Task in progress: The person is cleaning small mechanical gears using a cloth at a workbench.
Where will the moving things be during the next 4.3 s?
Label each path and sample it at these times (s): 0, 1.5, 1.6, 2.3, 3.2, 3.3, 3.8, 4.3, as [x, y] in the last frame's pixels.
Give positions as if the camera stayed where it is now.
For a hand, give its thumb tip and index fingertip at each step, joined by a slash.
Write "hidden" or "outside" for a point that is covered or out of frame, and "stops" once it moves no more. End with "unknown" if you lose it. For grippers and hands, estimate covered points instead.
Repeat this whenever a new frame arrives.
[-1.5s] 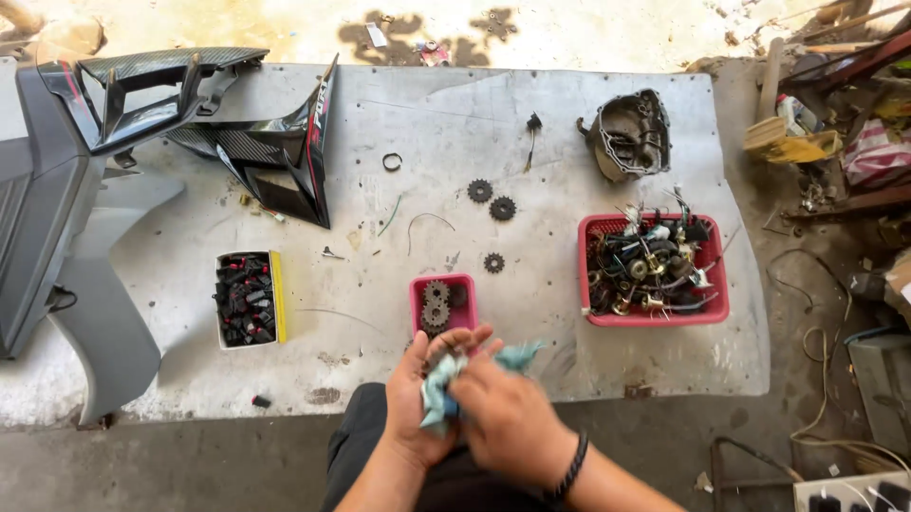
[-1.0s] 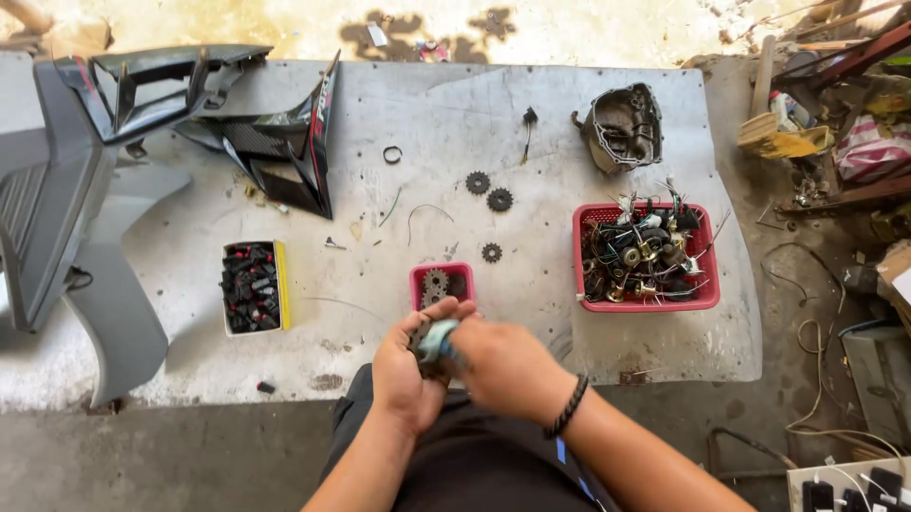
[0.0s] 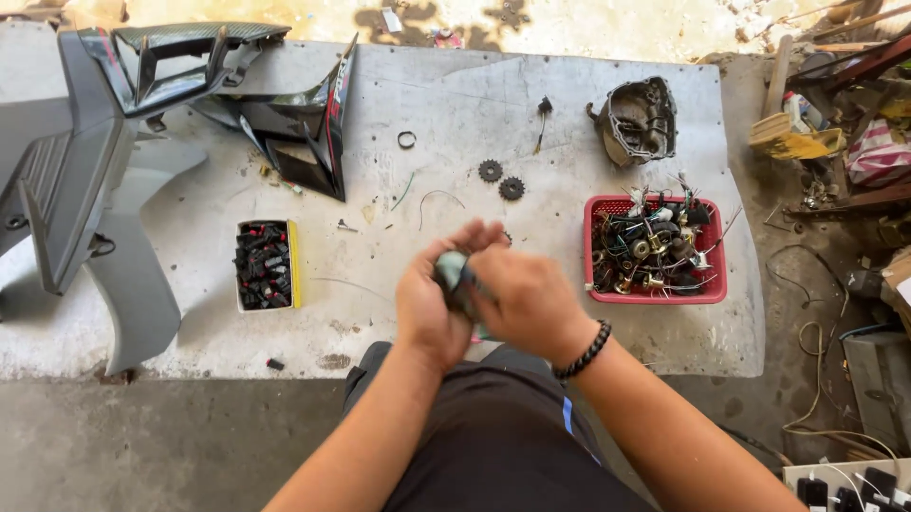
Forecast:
light blue cloth: [454, 274] [489, 293] [495, 278] [508, 296] [449, 307] [467, 304] [493, 288] [483, 276]
brown metal gear: [450, 292] [446, 315] [451, 302] [455, 312] [454, 319] [454, 320] [470, 311] [464, 310]
left hand: [443, 244]/[475, 222] [404, 265]/[475, 250] [414, 254]/[467, 248] [404, 259]/[487, 239] [425, 253]/[474, 243] [430, 271]/[476, 256] [453, 282]/[475, 273] [444, 260]/[492, 256]
right hand: [467, 282]/[470, 274] [488, 301]/[512, 291] [491, 268]/[503, 263] [512, 262]/[518, 238] [445, 320]/[442, 312] [471, 304]/[471, 294] [488, 286]/[482, 266] [487, 289]/[486, 257]

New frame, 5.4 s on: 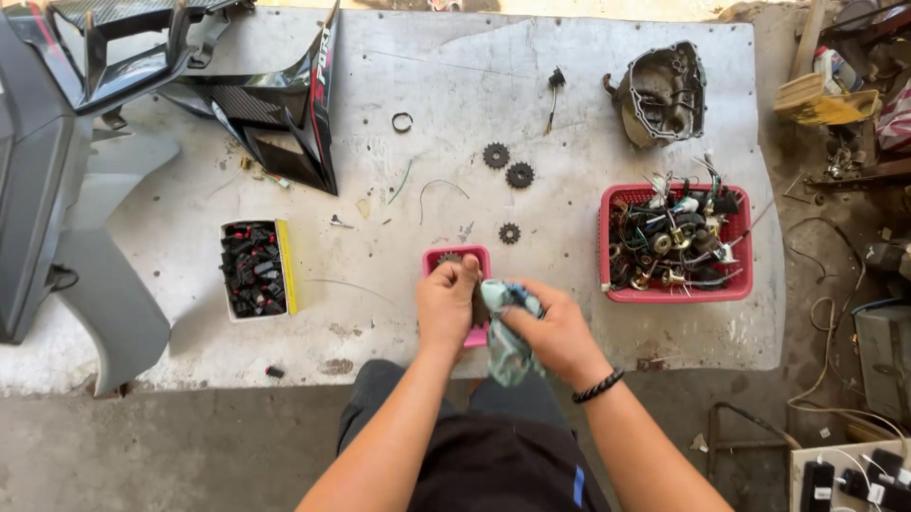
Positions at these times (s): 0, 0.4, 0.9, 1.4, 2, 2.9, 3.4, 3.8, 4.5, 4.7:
light blue cloth: [508, 324] [497, 281] [487, 272] [502, 255] [497, 268] [471, 351] [476, 349] [475, 370] [456, 364] [455, 350]
brown metal gear: [480, 304] [474, 273] [469, 251] [468, 262] stops
small dark gear: [510, 233] [510, 233] [510, 233] [492, 224] [487, 259] [464, 418] [467, 391] [470, 375] [457, 373] [450, 376]
left hand: [471, 257]/[477, 280] [489, 275]/[472, 264] [482, 269]/[478, 269] [496, 253]/[487, 246] [503, 248]/[495, 246] [458, 334]/[482, 332] [456, 316]/[500, 304] [458, 312]/[493, 300] [445, 312]/[491, 296] [438, 316]/[483, 298]
right hand: [503, 315]/[495, 287] [493, 284]/[494, 282] [483, 279]/[487, 278] [495, 259]/[513, 251] [487, 274]/[490, 262] [487, 366]/[478, 340] [481, 401]/[474, 334] [473, 395]/[473, 377] [451, 385]/[452, 368] [456, 376]/[454, 351]

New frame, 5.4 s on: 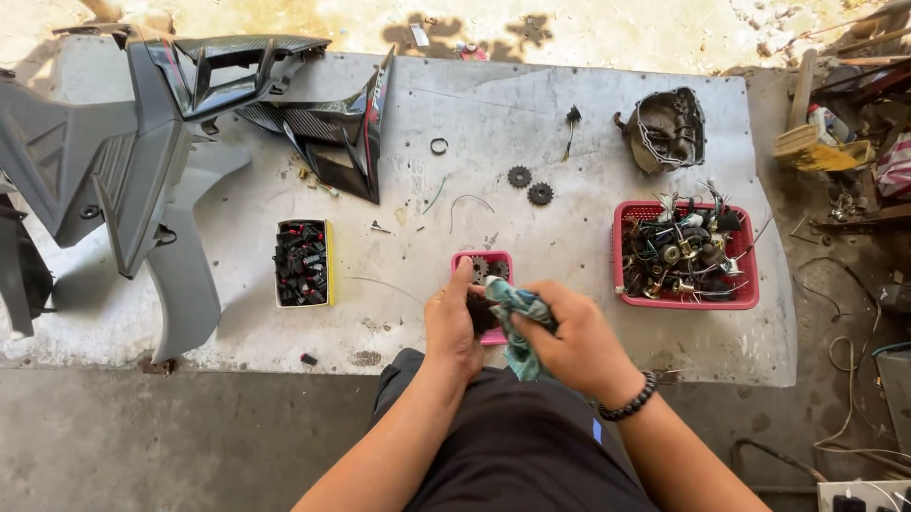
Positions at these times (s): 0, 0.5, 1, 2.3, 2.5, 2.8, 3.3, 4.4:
light blue cloth: [520, 316] [512, 314] [485, 333] [524, 352] [525, 347] [516, 312] [525, 283] [528, 256]
small dark gear: [481, 313] [483, 322] [480, 301] [511, 311] [513, 315] [501, 298] [496, 290] [496, 290]
black toothed gear: [539, 193] [539, 193] [539, 193] [539, 193] [539, 193] [539, 193] [539, 193] [519, 224]
left hand: [464, 260]/[477, 294] [460, 265]/[506, 276] [449, 273]/[502, 259] [483, 287]/[512, 290] [505, 309]/[503, 309] [504, 312]/[500, 310] [513, 277]/[512, 274] [526, 249]/[509, 234]
right hand: [515, 323]/[508, 302] [515, 313]/[518, 291] [490, 350]/[484, 325] [515, 325]/[518, 323] [518, 324]/[521, 324] [509, 310]/[513, 310] [520, 283]/[526, 281] [535, 243]/[535, 242]

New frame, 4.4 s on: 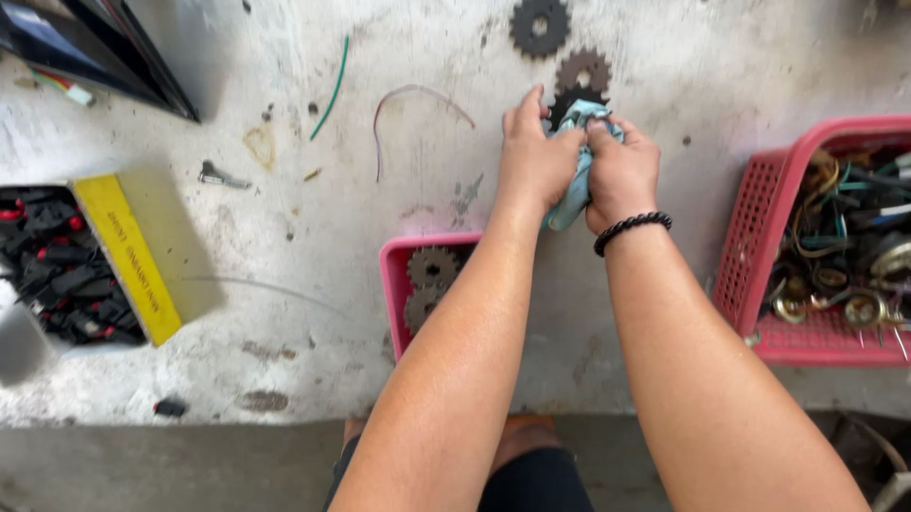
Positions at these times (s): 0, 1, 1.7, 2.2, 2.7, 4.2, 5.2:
light blue cloth: [579, 149] outside outside hidden hidden hidden hidden
left hand: [579, 139]/[540, 91] outside outside outside outside unknown
right hand: [601, 119]/[599, 113] outside unknown

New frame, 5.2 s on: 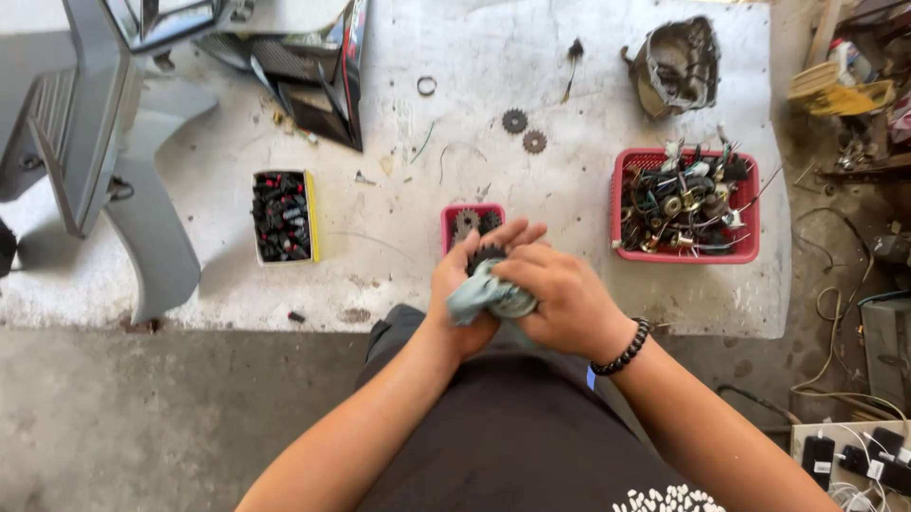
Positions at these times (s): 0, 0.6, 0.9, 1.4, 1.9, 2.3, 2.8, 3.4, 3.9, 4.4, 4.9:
light blue cloth: [488, 294] [505, 255] [529, 263] [501, 301] [499, 273] [461, 293] [455, 310] [490, 276] [457, 286] [540, 285] [524, 297]
black toothed gear: [485, 263] [492, 286] [463, 266] [467, 263] [471, 260] [481, 252] [480, 273] [478, 298] [443, 257] [471, 265] [500, 266]
left hand: [469, 232]/[518, 217] [486, 252]/[514, 239] [430, 215]/[494, 201] [464, 211]/[530, 223] [452, 225]/[504, 209] [472, 228]/[521, 213] [461, 232]/[514, 217] [468, 254]/[486, 251] [431, 227]/[484, 202] [430, 220]/[482, 220] [485, 230]/[496, 256]
right hand: [506, 296]/[490, 271] [508, 260]/[500, 236] [524, 273]/[525, 249] [490, 287]/[491, 266] [510, 282]/[501, 262] [479, 301]/[469, 287] [497, 308]/[467, 293] [521, 274]/[503, 267] [495, 276]/[469, 271] [527, 297]/[539, 279] [509, 287]/[507, 271]

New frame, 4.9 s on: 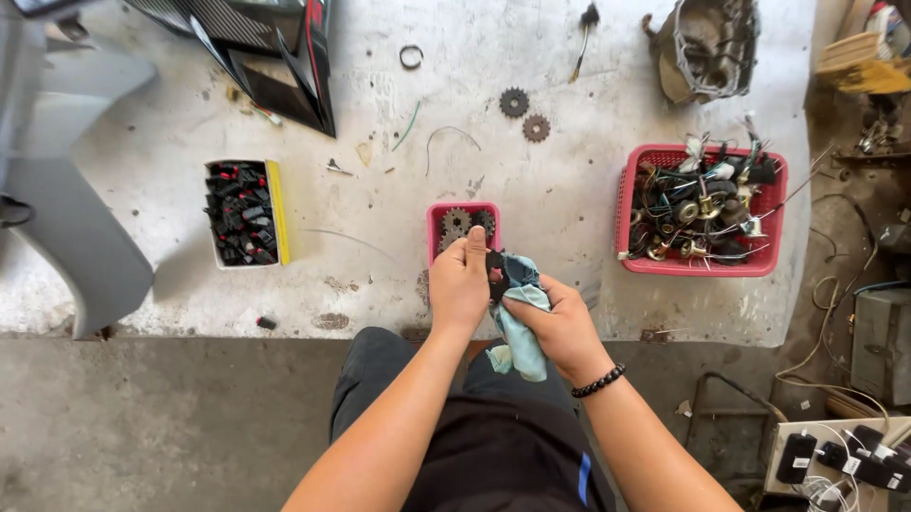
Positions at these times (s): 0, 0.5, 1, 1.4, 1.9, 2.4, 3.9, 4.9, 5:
light blue cloth: [522, 316] [507, 257] [491, 244] [521, 189] [517, 159] [506, 139] [516, 305] [495, 345] [488, 341]
black toothed gear: [495, 276] [489, 244] [476, 228] [482, 223] stops
rusty brown gear: [535, 128] [535, 128] [535, 128] [535, 128] [524, 55] [512, 47] hidden hidden hidden
dark gray toothed gear: [514, 102] [514, 102] [514, 102] [514, 102] [514, 102] [508, 56] [531, 227] stops
left hand: [478, 228]/[491, 257] [501, 258]/[491, 253] [486, 248]/[483, 247] [515, 190]/[508, 184] [512, 161]/[499, 149] [504, 149]/[487, 131] [513, 250]/[516, 255] [449, 302]/[499, 306] [455, 292]/[501, 287]
right hand: [504, 303]/[503, 282] [500, 265]/[503, 266] [486, 254]/[498, 261] [512, 196]/[525, 191] [509, 170]/[528, 154] [493, 152]/[515, 138] [503, 294]/[506, 277] [515, 347]/[507, 288] [498, 345]/[498, 301]

